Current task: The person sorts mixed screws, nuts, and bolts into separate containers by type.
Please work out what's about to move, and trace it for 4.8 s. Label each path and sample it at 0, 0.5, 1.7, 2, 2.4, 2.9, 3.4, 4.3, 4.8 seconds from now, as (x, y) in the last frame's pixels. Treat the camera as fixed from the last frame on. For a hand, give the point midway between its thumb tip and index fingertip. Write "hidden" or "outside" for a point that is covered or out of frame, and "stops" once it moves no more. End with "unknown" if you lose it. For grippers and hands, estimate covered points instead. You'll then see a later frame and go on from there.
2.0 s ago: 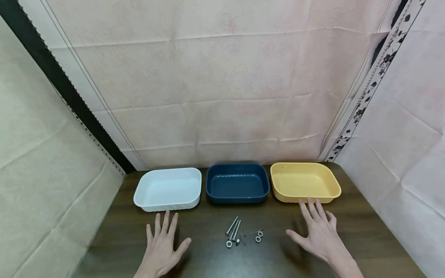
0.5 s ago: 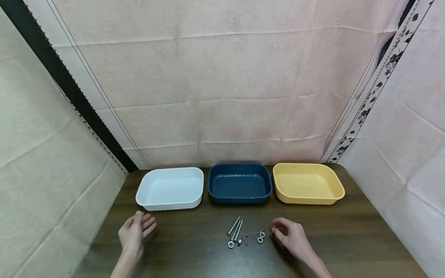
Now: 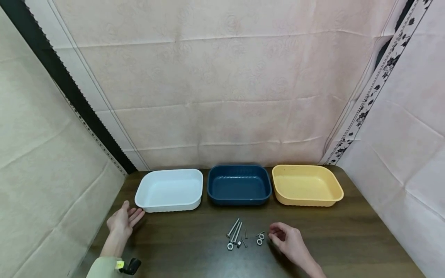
silver hex nut: (261, 236) (261, 236) (261, 236) (261, 236) (261, 237) (262, 238) (262, 239) (225, 208) (201, 199)
left hand: (127, 204) (135, 201) stops
right hand: (266, 232) (264, 235) (261, 238) (259, 238) (259, 239) (260, 241) (260, 241) (224, 210) (199, 200)

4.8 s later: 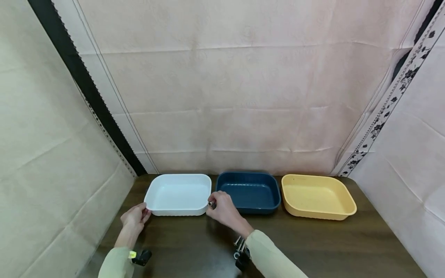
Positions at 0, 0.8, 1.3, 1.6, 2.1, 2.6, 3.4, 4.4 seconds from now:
silver hex nut: (210, 204) (194, 200) (194, 201) (194, 202) stops
right hand: (207, 205) (192, 202) (192, 201) (192, 197) (211, 195) (232, 205) (255, 226) (263, 253)

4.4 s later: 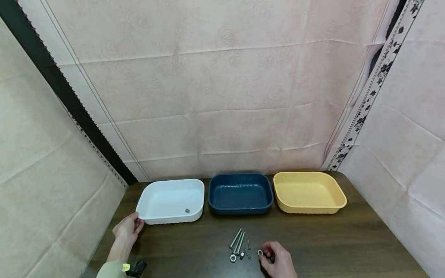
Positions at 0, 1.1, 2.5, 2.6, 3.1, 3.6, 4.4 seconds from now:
silver hex nut: (260, 253) (261, 253) (261, 253) (261, 253) (260, 248) (250, 237) (215, 217)
right hand: (259, 253) (256, 254) (258, 255) (258, 255) (257, 250) (247, 238) (212, 219)

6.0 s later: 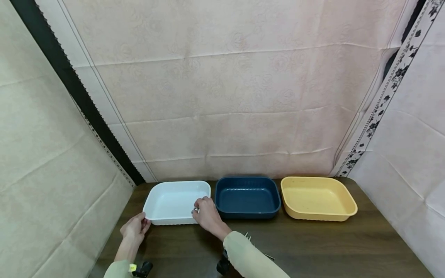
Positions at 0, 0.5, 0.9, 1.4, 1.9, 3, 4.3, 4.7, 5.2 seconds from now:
silver hex nut: (248, 259) (248, 259) (248, 259) (248, 259) (248, 259) (248, 259) (246, 259) (247, 255) (241, 244)
right hand: (193, 210) (197, 206) (205, 208) (225, 222) (240, 239) (244, 257) (244, 262) (243, 256) (240, 246)

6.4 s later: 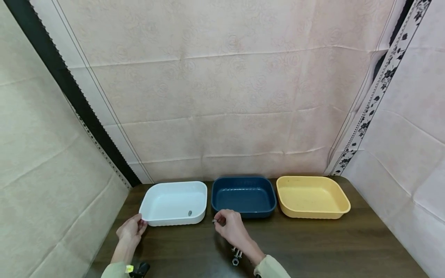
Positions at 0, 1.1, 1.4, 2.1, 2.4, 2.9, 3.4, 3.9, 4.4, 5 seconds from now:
silver hex nut: (214, 221) (194, 209) (193, 209) (194, 211) stops
right hand: (213, 222) (192, 209) (191, 210) (191, 208) (194, 207) (207, 215) (223, 234) (231, 254) (233, 263) (233, 265)

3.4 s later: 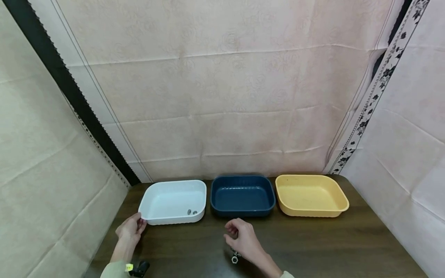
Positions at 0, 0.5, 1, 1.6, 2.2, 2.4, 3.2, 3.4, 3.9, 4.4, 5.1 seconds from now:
large silver hex nut: (234, 259) (234, 259) (234, 259) (234, 259) (235, 260) (234, 259) (232, 248) (229, 243) (215, 226) (203, 215) (189, 209)
right hand: (223, 232) (231, 252) (232, 262) (232, 263) (230, 262) (231, 261) (229, 251) (226, 244) (212, 227) (199, 216) (189, 211)

